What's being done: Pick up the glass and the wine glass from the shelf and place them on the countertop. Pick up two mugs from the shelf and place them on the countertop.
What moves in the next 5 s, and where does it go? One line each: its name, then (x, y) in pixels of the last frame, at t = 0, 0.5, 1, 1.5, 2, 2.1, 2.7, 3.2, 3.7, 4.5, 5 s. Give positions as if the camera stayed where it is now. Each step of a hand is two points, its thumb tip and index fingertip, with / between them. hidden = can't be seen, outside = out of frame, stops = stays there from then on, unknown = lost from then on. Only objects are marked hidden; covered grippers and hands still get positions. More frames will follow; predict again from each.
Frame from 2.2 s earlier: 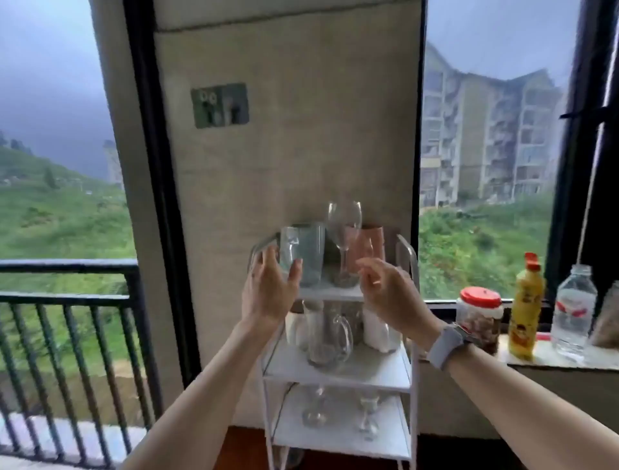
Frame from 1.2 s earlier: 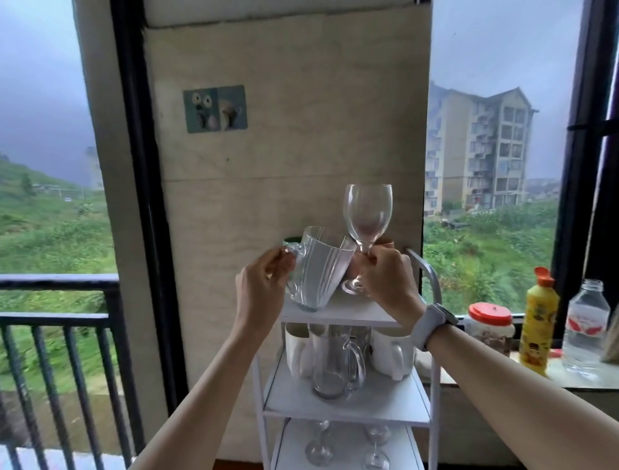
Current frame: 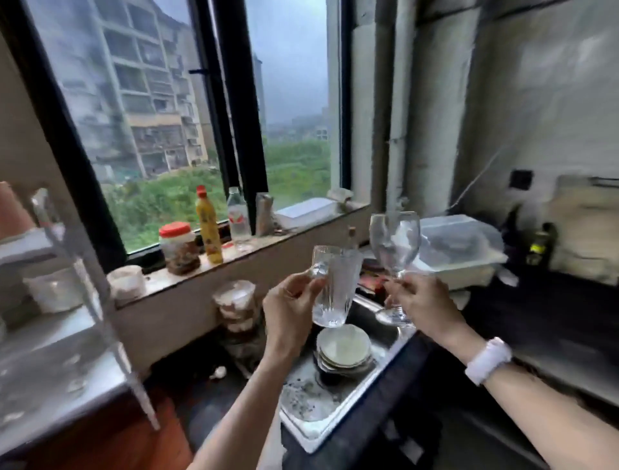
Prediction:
ribbed glass mug: (335, 287) outside outside outside outside outside outside outside outside hidden hidden
large wine glass: (395, 264) outside outside outside outside outside outside outside outside hidden hidden
left hand: (322, 276)/(318, 275) outside outside outside outside outside outside outside outside outside outside
right hand: (380, 283)/(385, 302) outside outside outside outside outside outside outside outside outside outside

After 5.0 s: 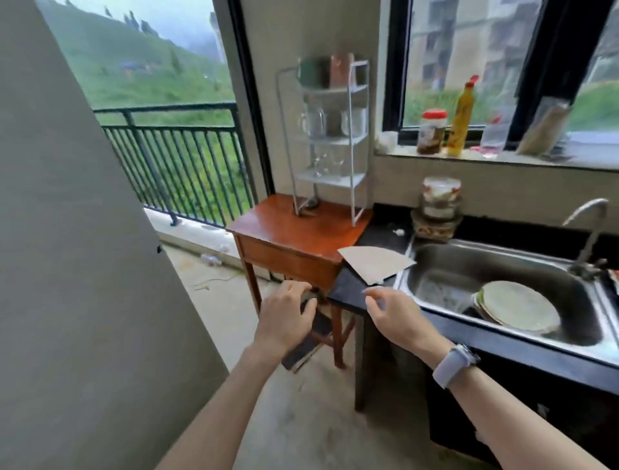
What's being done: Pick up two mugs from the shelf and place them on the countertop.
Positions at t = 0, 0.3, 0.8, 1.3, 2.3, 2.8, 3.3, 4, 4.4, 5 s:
teal mug: (312, 73) (312, 73) (312, 73) (309, 72) (299, 56) (301, 37) (416, 152) hidden hidden hidden
pink mug: (342, 71) (342, 71) (342, 71) (338, 70) (327, 54) (329, 33) (452, 178) hidden hidden hidden
left hand: (314, 301)/(311, 289) (292, 173)/(290, 168) (285, 79)/(284, 78) (299, 62)/(300, 68) (293, 50)/(295, 61) (296, 37)/(297, 47) (416, 153)/(409, 165) unknown
right hand: (367, 302)/(361, 302) (327, 176)/(323, 177) (311, 77)/(316, 71) (336, 61)/(331, 68) (328, 46)/(323, 58) (332, 28)/(325, 43) (464, 178)/(451, 210) unknown

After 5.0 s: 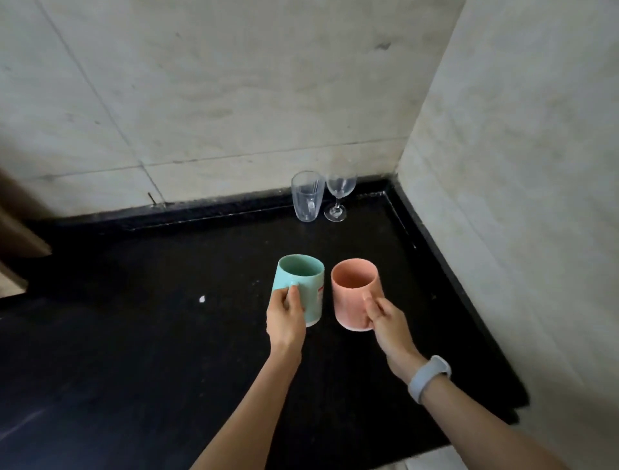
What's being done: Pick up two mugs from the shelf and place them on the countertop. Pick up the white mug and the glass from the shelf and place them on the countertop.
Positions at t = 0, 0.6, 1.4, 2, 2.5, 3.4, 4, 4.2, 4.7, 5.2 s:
teal mug: (300, 288) (317, 237) stops
pink mug: (357, 294) (360, 228) stops
left hand: (291, 286)/(299, 299) (318, 251)/(320, 257) (223, 320)/(212, 305) unknown
right hand: (364, 294)/(355, 305) (365, 238)/(358, 249) (274, 295)/(265, 286) unknown

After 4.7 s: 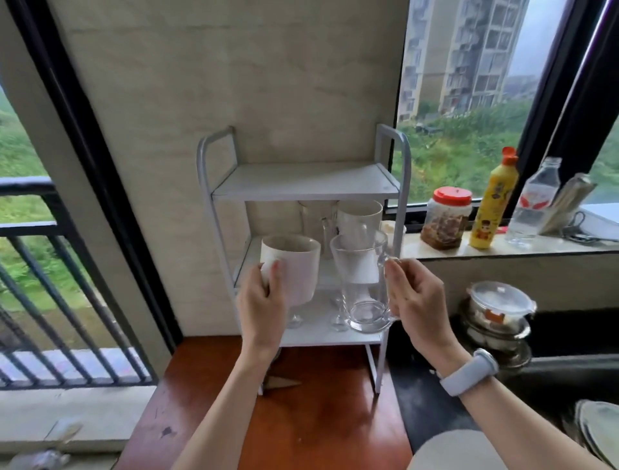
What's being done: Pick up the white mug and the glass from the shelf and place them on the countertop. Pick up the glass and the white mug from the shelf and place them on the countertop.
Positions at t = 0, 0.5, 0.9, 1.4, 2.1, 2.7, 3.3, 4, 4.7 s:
plain white mug: (290, 269) (430, 372) outside hidden hidden hidden hidden hidden hidden
tall clear glass mug: (362, 282) (536, 419) hidden hidden hidden hidden hidden hidden hidden
left hand: (274, 259)/(273, 286) (409, 355)/(410, 390) outside unknown
right hand: (384, 259)/(387, 281) (567, 389)/(575, 423) unknown

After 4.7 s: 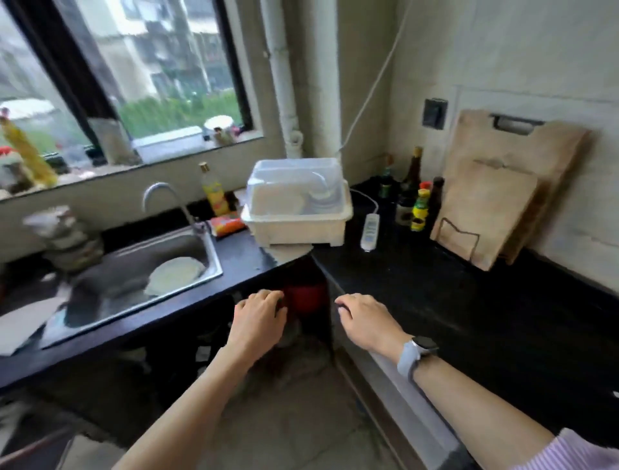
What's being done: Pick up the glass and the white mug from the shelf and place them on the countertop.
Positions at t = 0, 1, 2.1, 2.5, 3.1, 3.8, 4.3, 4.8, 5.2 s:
textured glass mug: hidden outside outside outside outside outside (160, 392) (471, 418) outside
left hand: (277, 306)/(276, 290) outside outside outside outside outside (171, 379)/(169, 392) (478, 405)/(473, 418) outside
right hand: (333, 306)/(328, 297) outside outside outside outside outside outside outside outside

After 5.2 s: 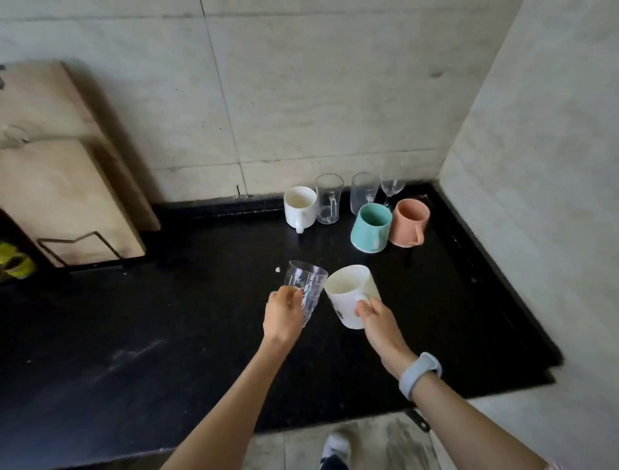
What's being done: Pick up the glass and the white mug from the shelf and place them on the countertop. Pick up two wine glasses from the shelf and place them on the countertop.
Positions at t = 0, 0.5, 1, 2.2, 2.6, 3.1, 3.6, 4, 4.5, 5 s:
textured glass mug: (304, 291) (308, 243) (302, 233) hidden hidden hidden hidden hidden hidden hidden
white mug with black print: (352, 296) (343, 247) (335, 233) hidden hidden hidden hidden hidden hidden hidden
left hand: (296, 290)/(302, 298) (305, 257)/(314, 255) (302, 259)/(305, 257) outside unknown
right hand: (361, 301)/(354, 310) (348, 262)/(345, 263) (341, 253)/(336, 258) outside unknown

